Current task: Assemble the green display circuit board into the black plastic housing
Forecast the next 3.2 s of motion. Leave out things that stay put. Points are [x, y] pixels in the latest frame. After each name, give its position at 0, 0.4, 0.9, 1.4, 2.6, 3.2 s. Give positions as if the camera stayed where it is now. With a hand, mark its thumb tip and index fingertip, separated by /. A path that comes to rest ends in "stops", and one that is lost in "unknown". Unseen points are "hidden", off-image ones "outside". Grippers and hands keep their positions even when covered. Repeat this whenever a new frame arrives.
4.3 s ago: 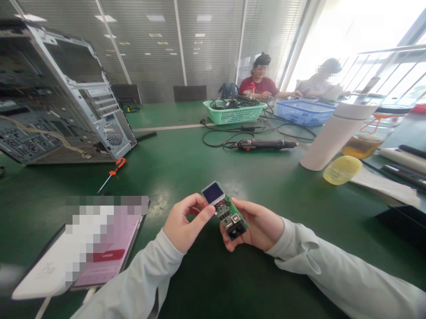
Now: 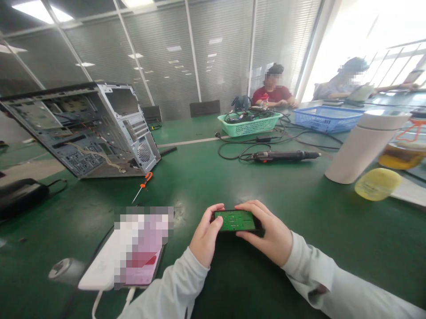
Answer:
green display circuit board: [235, 221] [236, 214] [233, 227] [236, 210] [236, 221] [228, 224]
black plastic housing: [238, 229] [238, 226] [249, 230] [241, 224] [249, 238] [251, 255]
left hand: [223, 216]/[225, 208] [216, 209]/[222, 207] [221, 208]/[225, 229] [219, 208]/[224, 205] [227, 216]/[226, 221] [229, 218]/[234, 228]
right hand: [241, 230]/[236, 211] [243, 221]/[239, 212] [251, 213]/[247, 237] [248, 215]/[240, 205] [249, 222]/[248, 225] [249, 230]/[238, 218]

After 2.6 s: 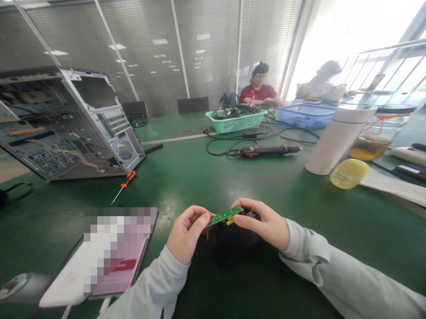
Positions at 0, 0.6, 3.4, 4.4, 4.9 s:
green display circuit board: [224, 217] [217, 220] hidden [203, 208] [218, 219]
black plastic housing: [234, 233] [236, 249] [424, 232] stops
left hand: [210, 212]/[209, 217] [212, 214]/[218, 224] unknown
right hand: [231, 217]/[232, 219] [232, 224]/[222, 214] unknown

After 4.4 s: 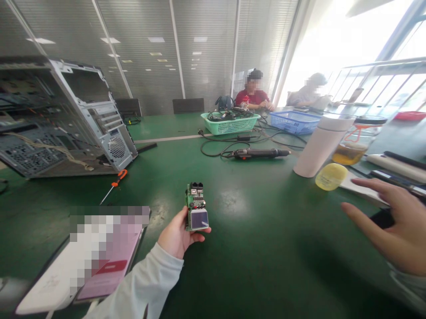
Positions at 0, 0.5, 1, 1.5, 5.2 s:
green display circuit board: [197, 207] [212, 218] [214, 227] [217, 222] hidden
left hand: [190, 207]/[204, 203] [209, 212]/[214, 220] [221, 234]/[216, 217] [218, 235]/[211, 204] [209, 226]/[217, 219]

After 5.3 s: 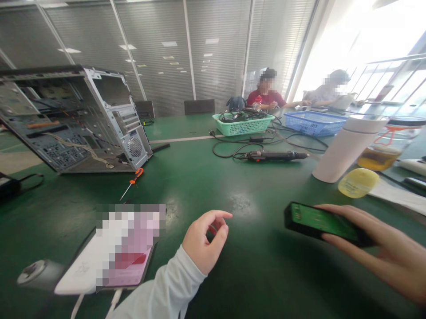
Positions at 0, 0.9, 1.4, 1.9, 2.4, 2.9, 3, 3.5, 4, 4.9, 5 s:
green display circuit board: [324, 222] [228, 208] [229, 212] [229, 214] [216, 211] [205, 209] [207, 210] [209, 216] [221, 227] [225, 206] [232, 212]
black plastic housing: [324, 229] [232, 215] [235, 219] [235, 222] [230, 213] [210, 198] [212, 199] [217, 204] [229, 211] [233, 217] [236, 219]
left hand: [224, 226]/[231, 218] [223, 217]/[216, 203] [228, 223]/[219, 216] [229, 225]/[225, 215] [218, 206]/[218, 210] [199, 201]/[214, 210] [200, 202]/[216, 212] [204, 202]/[220, 213] [214, 204]/[220, 212] [223, 215]/[220, 211] [227, 223]/[224, 213]
right hand: [310, 234]/[302, 209] [239, 218]/[238, 203] [240, 214]/[239, 209] [241, 215]/[240, 209] [248, 200]/[235, 194] [249, 188]/[235, 196] [248, 188]/[235, 197] [245, 189]/[236, 198] [237, 222]/[240, 192] [240, 215]/[239, 191] [238, 221]/[236, 198]

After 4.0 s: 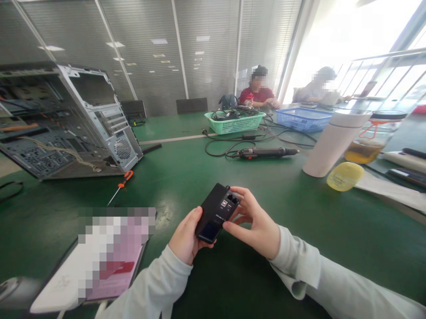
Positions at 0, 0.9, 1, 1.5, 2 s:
green display circuit board: [211, 229] [214, 207] [221, 213] [229, 217] [227, 217]
black plastic housing: [217, 213] [222, 218] [225, 220] [232, 224] [232, 228]
left hand: [204, 206]/[210, 213] [212, 216]/[210, 213] [217, 224]/[214, 214] [216, 225]/[217, 214] [211, 217]/[214, 214]
right hand: [225, 224]/[229, 192] [228, 216]/[228, 191] [227, 222]/[225, 198] [229, 231]/[229, 209] [229, 237]/[227, 212]

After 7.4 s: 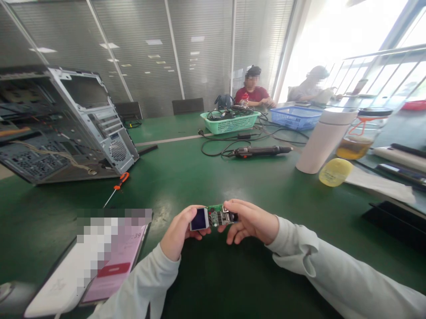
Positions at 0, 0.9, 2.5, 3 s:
left hand: [201, 206]/[205, 211] [210, 228]/[203, 194] [200, 215]/[206, 205] [200, 214]/[206, 205]
right hand: [219, 205]/[222, 213] [220, 228]/[218, 208] unknown

